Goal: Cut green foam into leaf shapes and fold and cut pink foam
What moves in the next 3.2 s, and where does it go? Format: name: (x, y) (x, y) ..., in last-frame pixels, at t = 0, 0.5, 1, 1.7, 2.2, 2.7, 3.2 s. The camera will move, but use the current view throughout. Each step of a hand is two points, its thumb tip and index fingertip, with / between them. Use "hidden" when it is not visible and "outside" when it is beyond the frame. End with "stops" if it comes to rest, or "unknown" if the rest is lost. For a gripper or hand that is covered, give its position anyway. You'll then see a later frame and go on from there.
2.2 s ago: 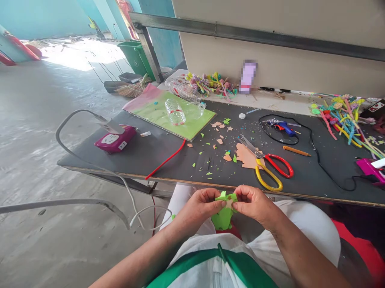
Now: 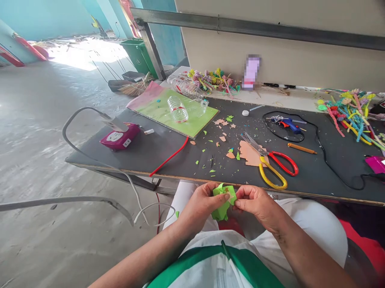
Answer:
green foam piece with small pink template: (223, 202) (223, 202) (223, 203) (225, 208) (227, 204) (223, 204) (194, 190)
left hand: (231, 193)/(229, 195) (232, 195)/(227, 195) (232, 195)/(225, 196) (227, 191)/(230, 201) (232, 203)/(235, 201) (229, 199)/(230, 200) (198, 185)/(205, 182)
right hand: (234, 203)/(236, 203) (233, 203)/(234, 202) (233, 203)/(235, 203) (234, 198)/(235, 203) (234, 197)/(237, 205) (238, 193)/(237, 200) (277, 171)/(267, 152)

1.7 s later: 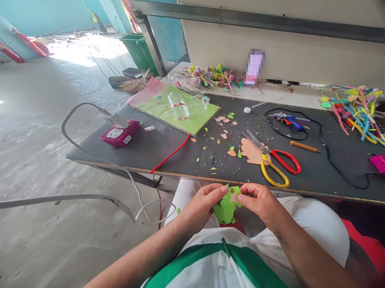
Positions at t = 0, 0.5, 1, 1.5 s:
green foam piece with small pink template: (226, 206) (228, 202) (225, 202) (195, 188)
left hand: (228, 189)/(231, 199) (234, 201)/(236, 199) (230, 197)/(232, 198) (199, 182)/(206, 180)
right hand: (236, 196)/(237, 201) (235, 195)/(238, 203) (239, 191)/(239, 198) (279, 170)/(269, 150)

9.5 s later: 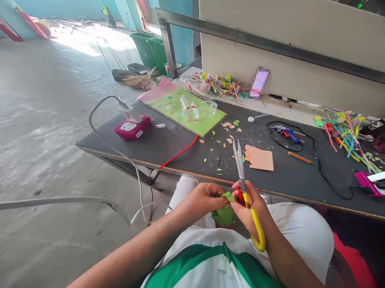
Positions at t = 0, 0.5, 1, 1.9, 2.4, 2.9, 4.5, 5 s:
green foam piece with small pink template: (224, 210) (210, 189) (210, 189) (215, 203) stops
scissors with red and yellow handles: (245, 193) (256, 226) (252, 229) hidden hidden (243, 224) (231, 218) (230, 218)
left hand: (231, 202)/(226, 204) (214, 179)/(207, 184) (209, 184)/(209, 187) (219, 191)/(213, 194) (220, 192)/(215, 195) (218, 193)/(215, 196) (217, 193)/(212, 197) (219, 190)/(213, 195)
right hand: (225, 201)/(232, 188) (252, 238)/(246, 234) (245, 239)/(237, 233) unknown

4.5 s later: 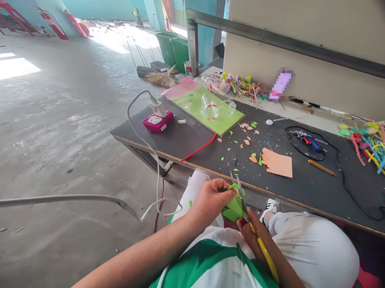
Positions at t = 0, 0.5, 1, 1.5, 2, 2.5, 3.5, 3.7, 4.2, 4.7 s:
green foam piece with small pink template: (233, 205) (235, 204) (240, 204) (240, 202) (242, 200) (246, 218) (255, 204) (252, 203) (250, 202) (224, 179)
scissors with red and yellow handles: (248, 220) (249, 219) (249, 218) (249, 218) (249, 217) (276, 198) (285, 201) (280, 203) (279, 201) (255, 217)
left hand: (238, 193)/(232, 196) (241, 190)/(233, 194) (244, 188)/(236, 192) (244, 188)/(236, 194) (245, 188)/(237, 194) (256, 205)/(246, 207) (264, 210)/(262, 203) (263, 204)/(260, 205) (260, 201)/(257, 201) (234, 180)/(231, 179)

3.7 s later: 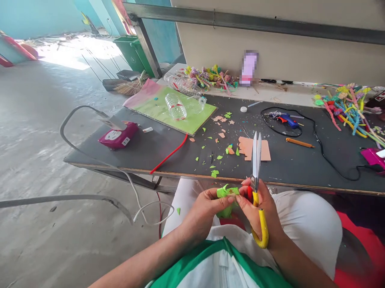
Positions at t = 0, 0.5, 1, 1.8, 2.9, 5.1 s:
green foam piece with small pink template: (227, 198) (224, 199) (189, 183) (192, 190) (192, 189) (202, 191)
scissors with red and yellow handles: (255, 191) (253, 190) (230, 213) (228, 216) (227, 215) (231, 210)
left hand: (235, 198)/(236, 199) (232, 196)/(232, 196) (198, 181)/(199, 180) (203, 190)/(202, 190) (202, 190)/(203, 189) (210, 185)/(211, 187)
right hand: (237, 195)/(242, 186) (233, 192)/(239, 184) (231, 222)/(221, 222) (223, 223)/(219, 224) (220, 221)/(217, 222) (219, 214)/(220, 214)

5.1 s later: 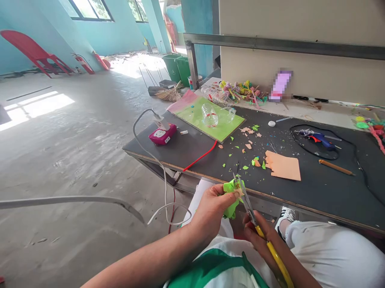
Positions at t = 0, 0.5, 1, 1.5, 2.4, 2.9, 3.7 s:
green foam piece with small pink template: (232, 197) (233, 197) (234, 197) (237, 198) (250, 206) (249, 199) (218, 171)
scissors with red and yellow handles: (256, 223) (256, 223) (255, 223) (264, 219) (285, 210) (280, 212) (253, 227)
left hand: (241, 193)/(240, 195) (241, 194)/(241, 195) (243, 192)/(241, 195) (246, 196)/(245, 197) (235, 188)/(257, 197) (263, 210)/(262, 202) (228, 180)/(227, 175)

